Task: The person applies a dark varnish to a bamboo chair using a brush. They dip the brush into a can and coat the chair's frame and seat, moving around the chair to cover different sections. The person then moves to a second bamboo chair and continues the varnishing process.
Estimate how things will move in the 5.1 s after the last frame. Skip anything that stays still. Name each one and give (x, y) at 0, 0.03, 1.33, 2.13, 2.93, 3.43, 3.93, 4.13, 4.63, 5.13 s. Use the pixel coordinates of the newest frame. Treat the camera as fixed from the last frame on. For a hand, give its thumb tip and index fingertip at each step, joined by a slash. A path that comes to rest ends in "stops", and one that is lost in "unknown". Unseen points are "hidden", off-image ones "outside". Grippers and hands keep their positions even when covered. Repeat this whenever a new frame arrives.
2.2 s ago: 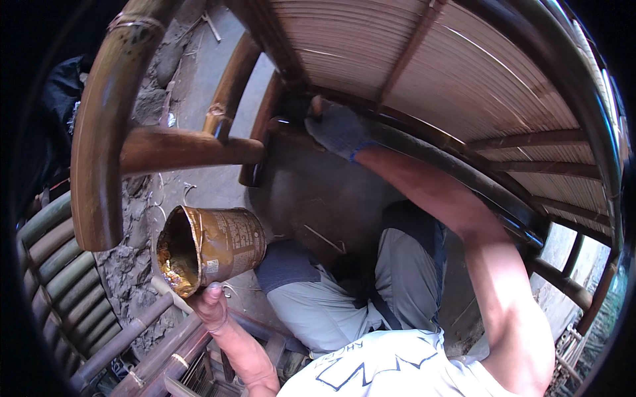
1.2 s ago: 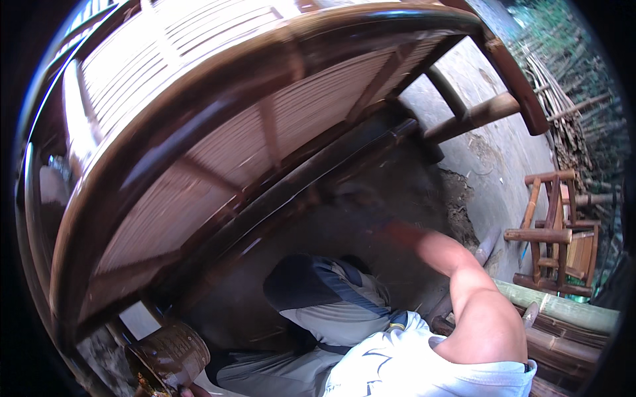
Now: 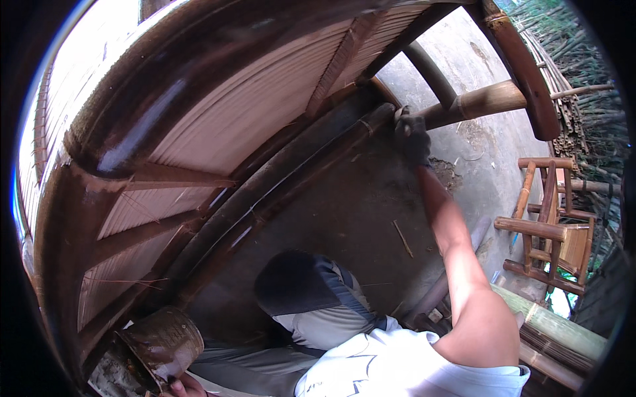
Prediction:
brown varnish can: (161, 346) (160, 344) (159, 327) (172, 322) (188, 326) (184, 329) (175, 330) (177, 321) (177, 326) (212, 332)
wide wooden-handled paintbrush: (402, 116) (402, 119) (394, 145) (383, 122) (501, 111) (446, 97) (430, 59) (444, 75) (416, 54) (456, 168)
left hand: (169, 377)/(151, 367) (165, 377)/(148, 366) (160, 361)/(144, 347) (171, 352)/(149, 338) (198, 357)/(154, 331) (193, 363)/(152, 341) (180, 363)/(141, 341) (178, 358)/(141, 335) (179, 360)/(141, 341) (255, 363)/(173, 321)
right hand: (401, 121)/(403, 119) (400, 127)/(403, 123) (391, 149)/(390, 144) (387, 123)/(388, 122) (489, 124)/(492, 116) (443, 95)/(447, 95) (435, 50)/(432, 49) (446, 73)/(446, 74) (402, 63)/(408, 55) (476, 178)/(481, 154)

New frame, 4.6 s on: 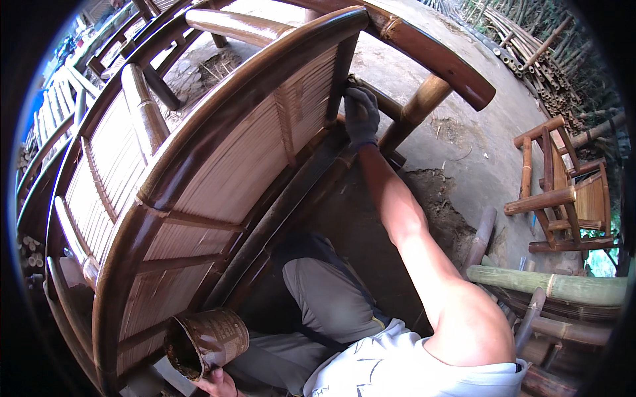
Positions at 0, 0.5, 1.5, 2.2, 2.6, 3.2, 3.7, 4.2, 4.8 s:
brown varnish can: (208, 341) (225, 323) (281, 328) (290, 312) (269, 297) (212, 322) (203, 329) stops
wide wooden-handled paintbrush: (355, 87) (377, 171) (276, 326) (285, 315) (368, 166) (346, 97) (348, 125) (356, 116) (367, 98)
left hand: (208, 367)/(177, 354) (257, 349)/(198, 317) (311, 352)/(250, 305) (317, 339)/(258, 289) (301, 331)/(245, 283) (226, 354)/(176, 328) (217, 362)/(171, 339) (214, 362)/(173, 336) (206, 365)/(169, 338)
right hand: (347, 99)/(349, 91) (394, 172)/(396, 151) (284, 330)/(264, 326) (296, 321)/(277, 315) (406, 150)/(389, 150) (358, 103)/(354, 98) (348, 122)/(350, 119) (358, 112)/(356, 108) (366, 93)/(367, 89)

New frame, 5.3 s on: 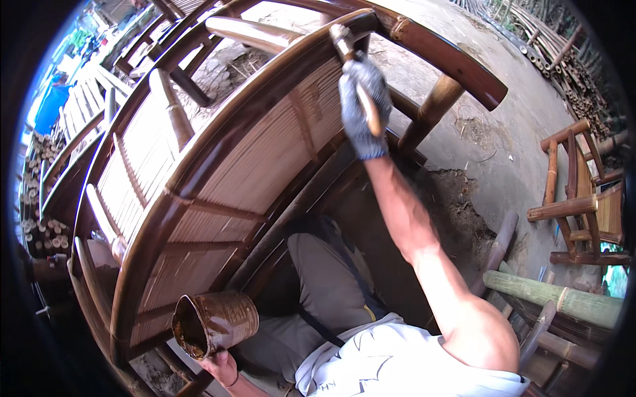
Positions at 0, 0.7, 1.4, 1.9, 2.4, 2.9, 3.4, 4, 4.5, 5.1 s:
brown varnish can: (215, 323) (216, 331) (216, 328) (198, 340) hidden hidden hidden hidden outside (281, 21)
wide wooden-handled paintbrush: (356, 71) (332, 89) (379, 25) (399, 157) hidden hidden hidden hidden outside (288, 17)
left hand: (219, 353)/(187, 331) (226, 359)/(193, 339) (223, 354)/(192, 334) (232, 375)/(171, 320) unknown
right hand: (346, 76)/(349, 69) (317, 98)/(318, 100) (373, 25)/(376, 16) (398, 168)/(399, 148) unknown

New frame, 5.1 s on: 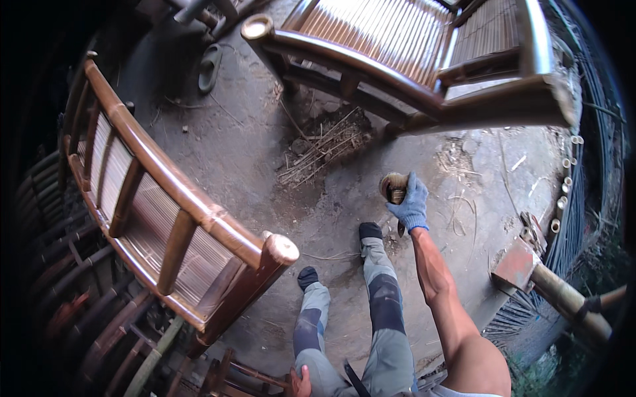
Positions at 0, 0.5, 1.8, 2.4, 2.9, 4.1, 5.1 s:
brown varnish can: (396, 189) (397, 181) hidden hidden hidden (424, 142) (424, 142)
wide wooden-handled paintbrush: (399, 199) (403, 190) hidden hidden hidden (431, 146) (431, 146)
wide bamboo bench chair: (154, 218) (154, 218) (154, 218) (152, 190) (125, 187) (164, 239) (244, 305)
left hand: (307, 365)/(295, 366) (331, 368)/(322, 372) (288, 211)/(290, 192) (222, 165)/(232, 180) (173, 302)/(169, 276) outside/(204, 374) outside
right hand: (390, 202)/(415, 170) (395, 198)/(417, 168) (115, 57)/(145, 59) (108, 73)/(122, 96) (58, 104)/(72, 129) unknown

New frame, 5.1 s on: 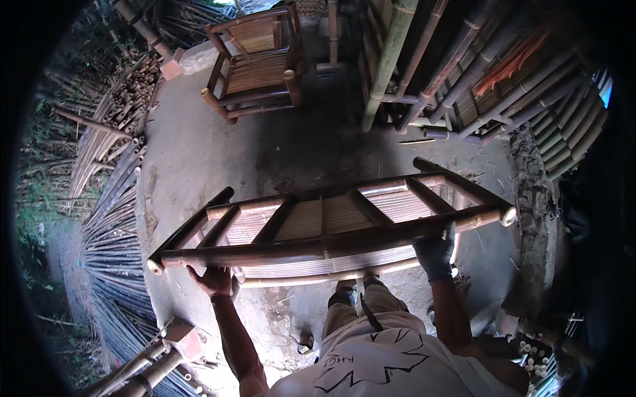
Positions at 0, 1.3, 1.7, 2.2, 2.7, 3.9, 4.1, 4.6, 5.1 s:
brown varnish can: (305, 343) (305, 343) (305, 343) (303, 343) (296, 351) (271, 319) (270, 334) (300, 390) outside
wide wooden-handled paintbrush: (305, 348) (305, 348) (305, 348) (302, 344) (295, 350) (271, 322) (298, 347) outside outside
wide bamboo bench chair: (328, 233) (308, 181) stops
left hand: (185, 268)/(205, 248) (374, 350)/(370, 356) (330, 332)/(331, 345) (307, 334)/(313, 343) (302, 340)/(303, 347) (295, 318)/(257, 306) (296, 334)/(259, 308) (305, 385)/(298, 337) (296, 396)/(274, 345)
right hand: (452, 222)/(434, 215) (394, 175)/(397, 164) (397, 264)/(394, 248) (357, 285)/(355, 270) (356, 286)/(342, 278) (278, 287)/(275, 299) (336, 297)/(313, 291) outside (291, 392)/(281, 369)

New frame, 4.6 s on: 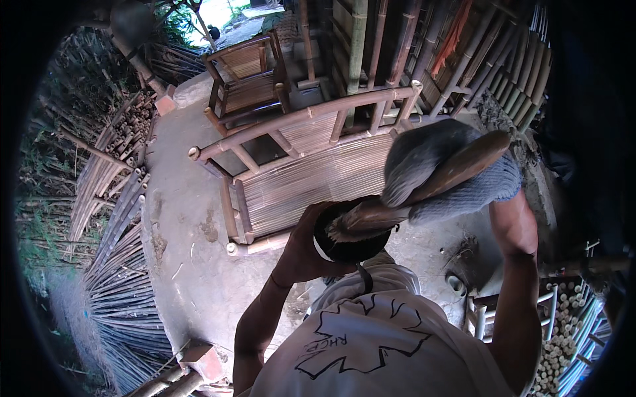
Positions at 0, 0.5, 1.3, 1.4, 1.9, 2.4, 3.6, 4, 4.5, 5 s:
brown varnish can: (351, 236) (318, 240) (258, 271) (252, 272) (219, 250) (184, 212) (245, 173) (252, 169) (201, 168) (196, 111)
wide wooden-handled paintbrush: (402, 199) (307, 221) (195, 283) (189, 272) (190, 219) (170, 176) (218, 252) (221, 231) (224, 186) (221, 186)
left hand: (352, 270)/(337, 205) (346, 276)/(319, 205) (315, 288)/(270, 233) (310, 288)/(267, 236) (269, 276)/(240, 242) (216, 244)/(200, 217) (246, 190)/(251, 172) (250, 187)/(258, 168) (184, 175)/(198, 160) (186, 120)/(189, 113)
right hand: (427, 199)/(397, 172) (344, 230)/(332, 196) (289, 257)/(290, 242) (286, 251)/(277, 237) (264, 214)/(256, 203) (228, 189)/(220, 188) (213, 262)/(222, 264) (223, 244)/(227, 243) (222, 199)/(226, 200) (216, 195)/(223, 189)

